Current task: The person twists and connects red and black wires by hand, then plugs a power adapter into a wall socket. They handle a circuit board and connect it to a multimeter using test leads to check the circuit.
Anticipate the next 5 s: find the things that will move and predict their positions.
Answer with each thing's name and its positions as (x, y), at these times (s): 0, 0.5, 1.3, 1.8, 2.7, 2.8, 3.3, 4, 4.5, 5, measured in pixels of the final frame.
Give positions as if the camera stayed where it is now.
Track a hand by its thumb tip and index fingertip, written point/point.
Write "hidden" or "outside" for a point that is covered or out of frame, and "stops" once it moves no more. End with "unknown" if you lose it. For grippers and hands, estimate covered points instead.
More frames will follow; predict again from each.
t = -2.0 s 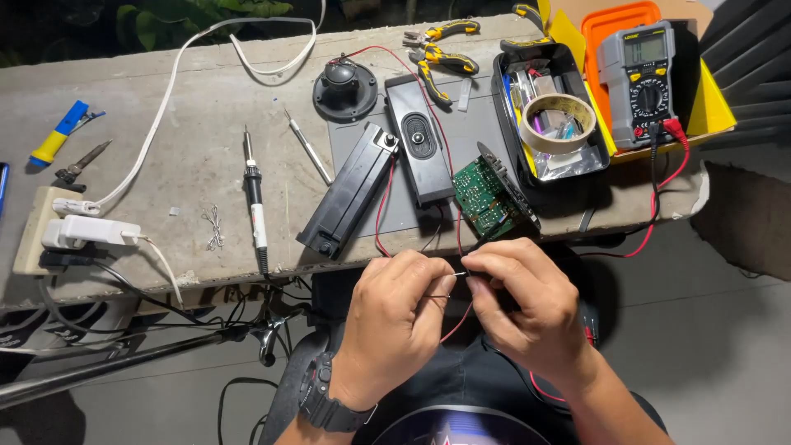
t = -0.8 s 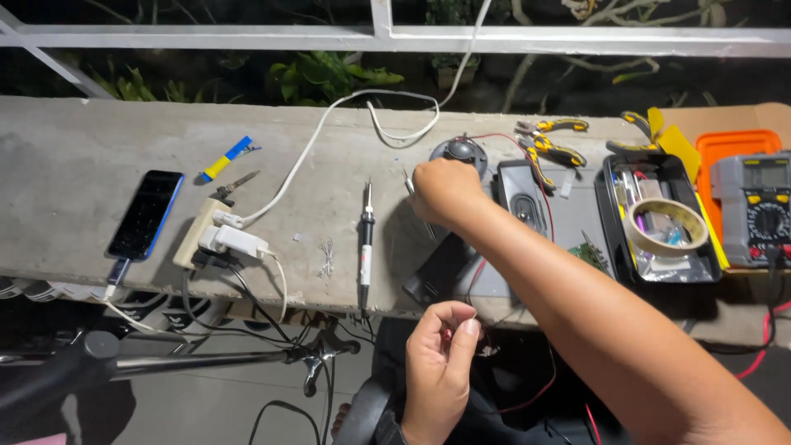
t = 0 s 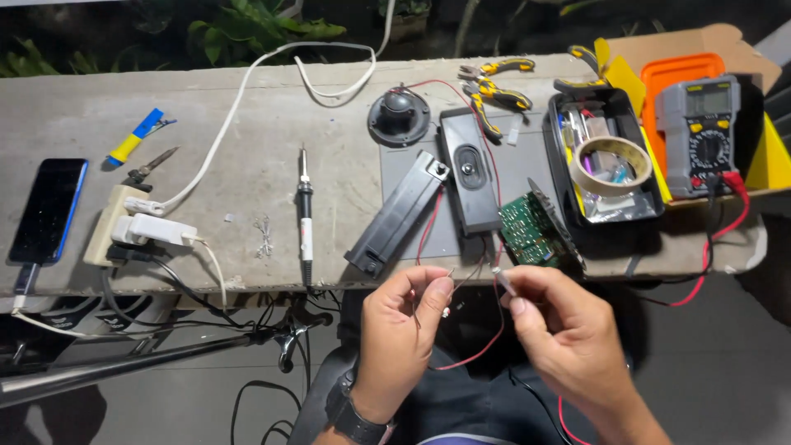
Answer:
silver craft knife: (506, 284) (499, 306) stops
red and black wires: (452, 300) (471, 298) (476, 301) stops
left hand: (448, 282)/(449, 280) (467, 294)/(466, 295) (469, 300)/(470, 298) (469, 299)/(467, 302) (473, 303)/(474, 305) stops
right hand: (515, 303)/(503, 279) (495, 315)/(491, 295) (489, 311)/(483, 295) stops

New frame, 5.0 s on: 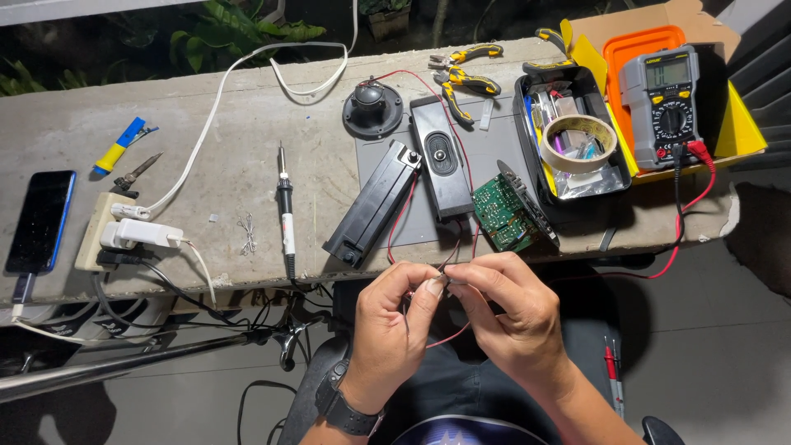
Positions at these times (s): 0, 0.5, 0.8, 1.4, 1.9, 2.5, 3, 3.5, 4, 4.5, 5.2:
silver craft knife: (461, 286) (461, 286) (460, 286) (461, 285) (466, 284) (513, 290) (504, 290) (550, 272) (510, 312) (513, 298) (510, 289)
red and black wires: (442, 278) (442, 278) (442, 279) (443, 278) (447, 279) (455, 287) (460, 291) (458, 291) (444, 284) (457, 289) (453, 289)
left hand: (437, 281)/(445, 284) (436, 280)/(446, 286) (436, 279)/(446, 286) (437, 279)/(445, 284) (443, 281)/(444, 285) (452, 285)/(452, 289) (455, 291)/(455, 299) (455, 287)/(456, 293) (436, 275)/(445, 287) (452, 285)/(455, 296) (446, 280)/(448, 304)
right hand: (458, 282)/(450, 270) (458, 285)/(449, 271) (459, 283)/(451, 271) (457, 282)/(451, 269) (463, 287)/(455, 273) (469, 285)/(460, 279) (472, 289)/(468, 297) (526, 260)/(519, 265) (478, 324)/(475, 321) (472, 285)/(462, 280) (462, 286)/(456, 289)

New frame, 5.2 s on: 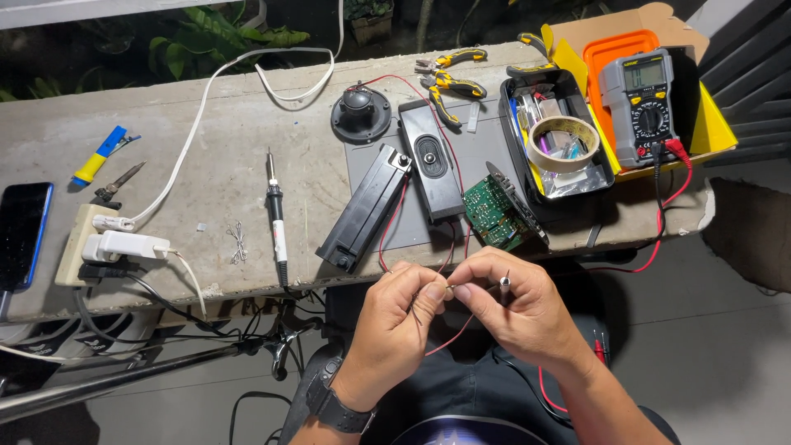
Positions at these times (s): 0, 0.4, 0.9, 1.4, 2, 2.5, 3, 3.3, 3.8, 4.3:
silver craft knife: (504, 288) (502, 288) (495, 288) (500, 284) (519, 286) (491, 310) (502, 285) (516, 286) (534, 276) (525, 283)
red and black wires: (449, 290) (449, 292) (452, 295) (457, 290) (444, 282) (448, 284) (463, 282) (474, 271) (470, 270) (467, 291)
left hand: (441, 282)/(444, 306) (440, 285)/(445, 306) (451, 290)/(448, 308) (453, 291)/(450, 307) (431, 282)/(436, 301) (438, 279)/(436, 303) (452, 279)/(445, 303) (466, 271)/(457, 293) (461, 268)/(458, 279) (460, 281)/(460, 291)
right hand: (457, 287)/(451, 291) (458, 287)/(453, 292) (462, 288)/(463, 299) (468, 283)/(468, 290) (483, 271)/(480, 279) (461, 280)/(452, 274) (478, 273)/(469, 274) (501, 260)/(487, 256) (493, 264)/(488, 265) (479, 285)/(469, 288)

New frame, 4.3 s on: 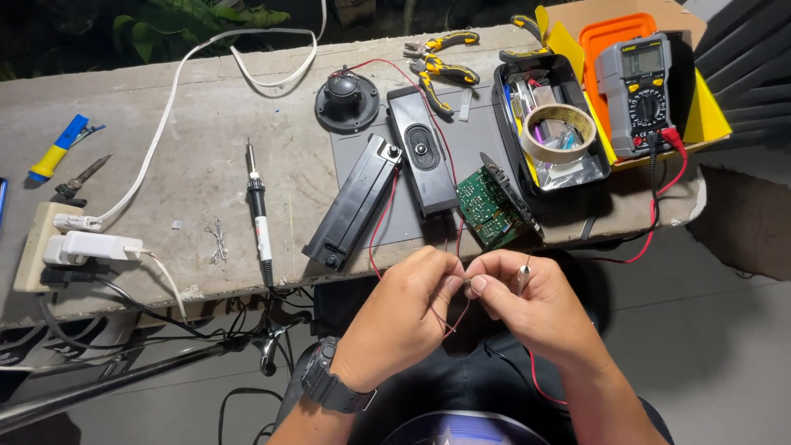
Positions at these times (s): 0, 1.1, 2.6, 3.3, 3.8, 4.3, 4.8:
silver craft knife: (523, 278) (472, 274) (500, 276) (491, 268) (304, 103) (307, 155) (263, 173)
red and black wires: (463, 288) (446, 263) (452, 267) (460, 283) (383, 301) (365, 280) (400, 273)
left hand: (457, 278)/(456, 288) (444, 262)/(455, 252) (446, 266)/(448, 274) (458, 283)/(458, 285) (399, 284)/(407, 286) (366, 275)/(371, 279) (401, 270)/(398, 268)
right hand: (475, 280)/(465, 284) (468, 273)/(457, 253) (469, 266)/(462, 257) (467, 270)/(477, 293) (314, 119)/(300, 118) (311, 130)/(308, 138) (428, 254)/(413, 233)

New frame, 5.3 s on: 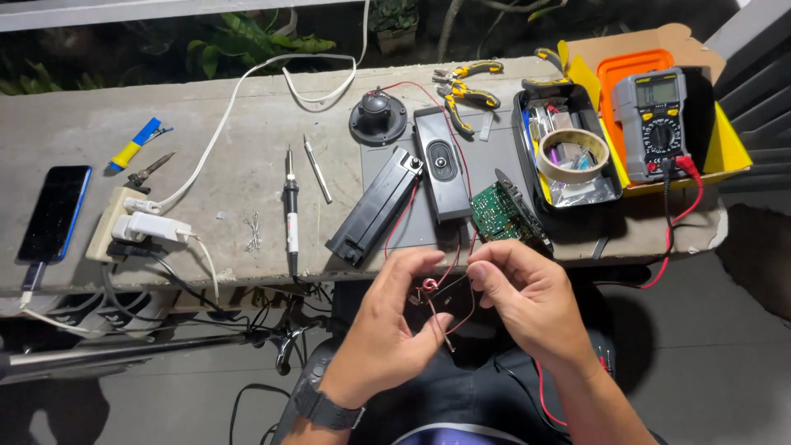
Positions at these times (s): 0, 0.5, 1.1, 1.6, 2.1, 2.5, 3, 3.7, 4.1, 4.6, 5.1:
red and black wires: (439, 289) (445, 292) (427, 294) (416, 300) (415, 301) (438, 309) (461, 301) (462, 299) (463, 307) (474, 296) (469, 303)
black and white soldering iron: (292, 211) (292, 211) (292, 210) (269, 205) stops
left hand: (443, 317)/(444, 257) (418, 311)/(431, 260) (307, 235)/(282, 228) (278, 228)/(272, 230) (290, 232)/(268, 230) (432, 346)/(459, 332) (453, 317)/(489, 314) (444, 303)/(436, 318) (443, 322)/(446, 319) (465, 297)/(471, 302) (460, 304)/(462, 314)
right hand: (474, 266)/(468, 270) (488, 267)/(479, 267) (470, 275)/(462, 276) (459, 284)/(451, 282) (447, 289)/(438, 285) (467, 290)/(463, 290) (513, 291)/(504, 289) (478, 312)/(483, 291) (480, 305)/(475, 307) (484, 305)/(488, 280) (473, 310)/(487, 281)

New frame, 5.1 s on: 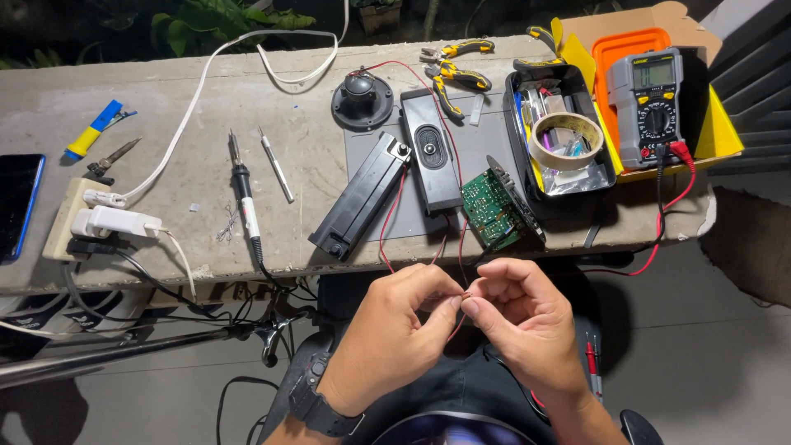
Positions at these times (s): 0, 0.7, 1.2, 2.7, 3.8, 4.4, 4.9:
red and black wires: (463, 298) (469, 310) (471, 306) (467, 302) (473, 298) (465, 295) (450, 288)
left hand: (455, 301)/(456, 311) (460, 323)/(468, 320) (464, 309)/(463, 317) (459, 302)/(461, 312) (468, 299)/(467, 303) (463, 291)/(462, 296) (460, 277)/(457, 274)
right hand: (467, 304)/(482, 274) (474, 313)/(479, 311) (483, 313)/(484, 297) (485, 311)/(486, 302) (489, 298)/(481, 304) (478, 300)/(471, 296) (446, 296)/(443, 284)

